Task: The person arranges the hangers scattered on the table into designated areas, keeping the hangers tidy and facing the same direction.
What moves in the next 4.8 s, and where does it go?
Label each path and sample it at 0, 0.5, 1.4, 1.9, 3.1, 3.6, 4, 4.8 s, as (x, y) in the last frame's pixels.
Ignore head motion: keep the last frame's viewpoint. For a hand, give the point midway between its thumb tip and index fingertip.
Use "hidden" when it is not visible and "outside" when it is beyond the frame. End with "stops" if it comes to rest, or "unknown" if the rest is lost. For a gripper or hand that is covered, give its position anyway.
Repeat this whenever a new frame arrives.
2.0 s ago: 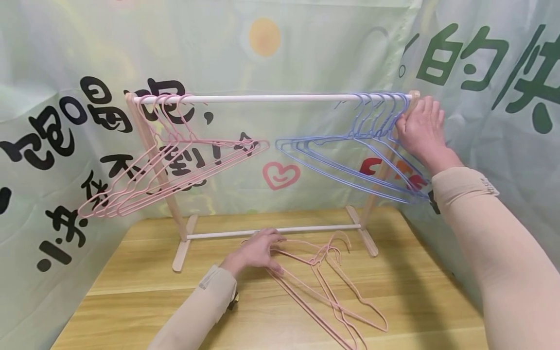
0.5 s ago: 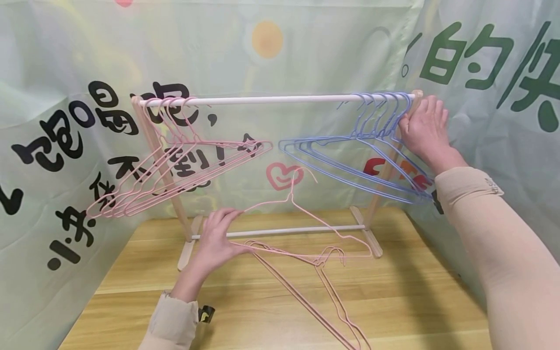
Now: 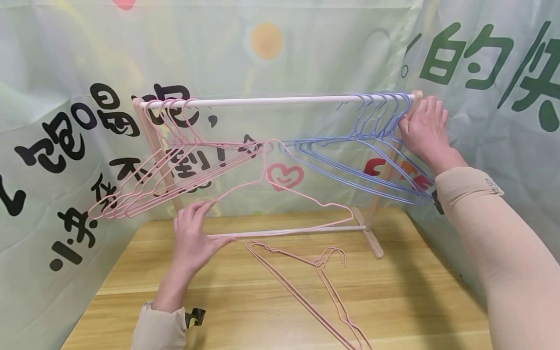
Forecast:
pink wire hanger: (267, 209) (240, 184) (201, 162) (204, 166) (206, 170) stops
left hand: (229, 223) (203, 204) (173, 184) (176, 185) (172, 191) (174, 195) (216, 206) (287, 243)

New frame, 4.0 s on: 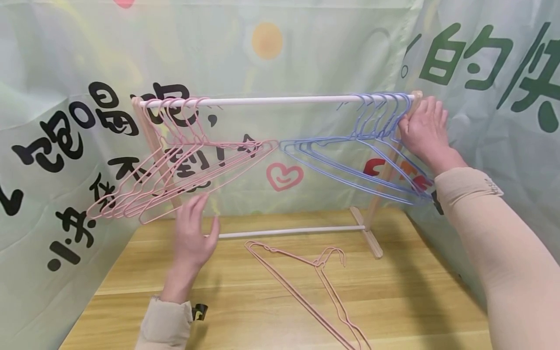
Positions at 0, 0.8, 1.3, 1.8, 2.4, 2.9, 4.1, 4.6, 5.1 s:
pink wire hanger: (312, 287) (312, 287) (312, 287) (311, 286) (312, 288) (313, 288) (312, 272) (295, 244) (266, 212)
left hand: (215, 206) (287, 243) (285, 264) (285, 268) (286, 271) (286, 272) (273, 253) (253, 239) (223, 222)

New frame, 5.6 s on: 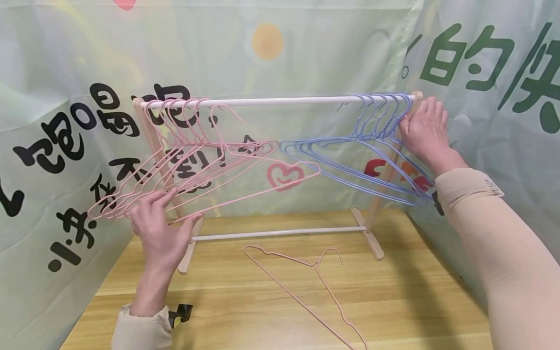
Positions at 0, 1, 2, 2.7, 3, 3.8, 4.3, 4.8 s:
pink wire hanger: (230, 180) (212, 165) (214, 170) stops
left hand: (192, 200) (185, 179) (187, 189) (195, 193) (236, 212) (280, 257) (279, 269) (281, 273)

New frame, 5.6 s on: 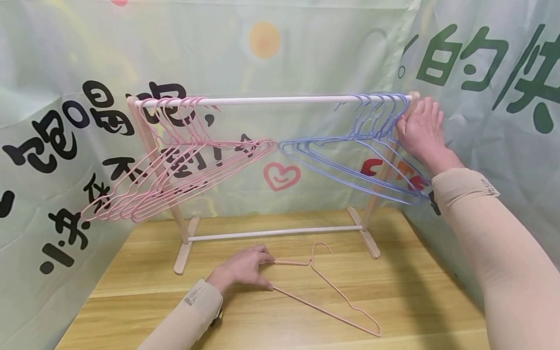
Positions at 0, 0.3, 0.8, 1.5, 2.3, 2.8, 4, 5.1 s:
pink wire hanger: (311, 286) (312, 287) (311, 285) (297, 253) (256, 199) (224, 165) (220, 164) (218, 169)
left hand: (278, 277) (279, 278) (279, 275) (261, 254) (216, 217) (183, 186) (186, 179) (190, 183)

